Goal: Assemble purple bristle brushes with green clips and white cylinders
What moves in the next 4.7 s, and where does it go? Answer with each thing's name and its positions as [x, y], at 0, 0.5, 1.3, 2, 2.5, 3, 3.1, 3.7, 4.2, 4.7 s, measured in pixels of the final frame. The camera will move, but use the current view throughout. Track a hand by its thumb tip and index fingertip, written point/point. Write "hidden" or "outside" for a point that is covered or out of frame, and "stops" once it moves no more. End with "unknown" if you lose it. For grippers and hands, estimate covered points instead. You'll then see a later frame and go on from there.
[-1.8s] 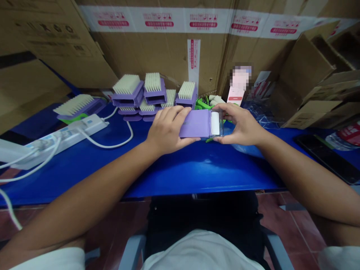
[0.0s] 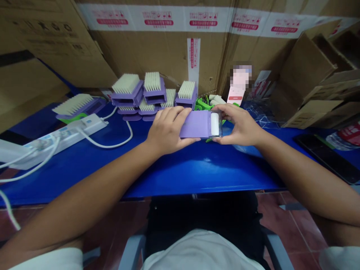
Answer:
purple bristle brush with white roller and green clip: [192, 124] [192, 125] [192, 124] [192, 125] [192, 124] [192, 123] [192, 123] [190, 124] [199, 112] [206, 106]
clear plastic cap: [216, 124] [216, 124] [215, 124] [216, 124] [216, 124] [216, 122] [216, 122] [190, 128] [171, 105] [178, 94]
left hand: [197, 138]/[190, 110] [197, 139]/[190, 110] [197, 139]/[190, 110] [198, 139]/[191, 110] [197, 139]/[191, 110] [198, 137]/[190, 108] [196, 137]/[190, 107] [195, 137]/[186, 103] [141, 114]/[146, 68] [163, 95]/[169, 91]
right hand: [212, 142]/[208, 114] [212, 142]/[208, 113] [211, 142]/[207, 114] [211, 143]/[207, 114] [211, 142]/[207, 114] [210, 141]/[207, 109] [210, 141]/[208, 106] [208, 148]/[210, 96] [211, 138]/[211, 106] [210, 131]/[217, 105]

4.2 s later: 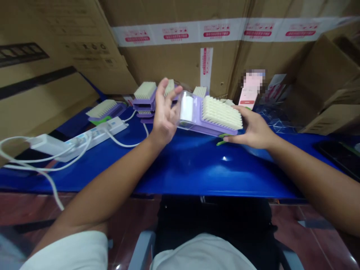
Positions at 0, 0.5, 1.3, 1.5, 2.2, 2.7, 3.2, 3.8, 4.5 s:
purple bristle brush with white roller and green clip: [211, 116] [218, 110] [206, 111] [180, 91] hidden [117, 83] [190, 115] [102, 82] [117, 109]
clear plastic cap: [185, 110] [191, 99] [180, 98] [158, 72] [124, 67] [152, 55] [185, 87] hidden hidden
left hand: [161, 118]/[165, 77] [179, 101]/[184, 97] [202, 118]/[206, 117] [170, 91]/[179, 93] [66, 77]/[112, 76] [123, 83]/[147, 77] [188, 118]/[193, 101] [105, 77]/[111, 75] [110, 98]/[105, 92]
right hand: [222, 141]/[222, 110] [221, 134]/[229, 109] [210, 141]/[222, 112] [217, 134]/[223, 107] [223, 130]/[223, 114] [218, 137]/[214, 125] [207, 155]/[201, 126] [219, 143]/[214, 125] [218, 143]/[216, 137]

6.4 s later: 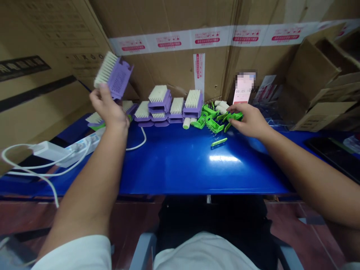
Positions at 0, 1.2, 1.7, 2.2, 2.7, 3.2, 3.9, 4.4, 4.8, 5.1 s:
purple bristle brush body: [114, 76] [129, 81] [152, 84] [182, 103] [183, 108] [188, 113] [194, 114] [197, 116] stops
green plastic clip: [235, 117] [235, 105] [249, 101] [244, 104] [234, 110] [228, 118] [225, 127] [224, 128] [222, 129] [219, 129]
left hand: [97, 82]/[105, 85] [121, 92]/[125, 91] [145, 83]/[142, 80] [170, 101]/[174, 96] [188, 114]/[185, 103] [193, 124]/[192, 103] [199, 119]/[196, 105] [202, 120]/[199, 107] stops
right hand: [230, 121]/[225, 114] [230, 112]/[240, 105] [244, 98]/[249, 97] [234, 108]/[242, 98] [227, 115]/[230, 104] [220, 130]/[221, 111] [215, 135]/[212, 117] [213, 136]/[211, 118] [212, 137]/[210, 120] [212, 137]/[207, 122]

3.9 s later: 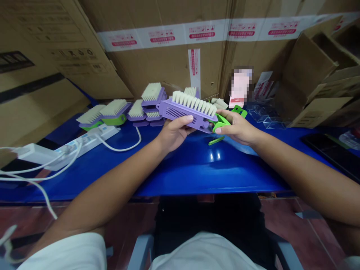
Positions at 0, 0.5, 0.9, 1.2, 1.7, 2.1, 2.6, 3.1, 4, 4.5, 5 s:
green plastic clip: [221, 124] [220, 126] [218, 127] [216, 127] [216, 127] [212, 123] stops
left hand: [194, 117]/[192, 102] [198, 118]/[195, 104] [198, 118]/[194, 103] [199, 119]/[194, 103] [197, 121]/[193, 103] [194, 120]/[190, 98] [198, 127]/[195, 104] stops
right hand: [211, 133]/[209, 115] [209, 134]/[207, 116] [208, 135]/[206, 118] [208, 136]/[203, 120] [211, 136]/[204, 115] stops

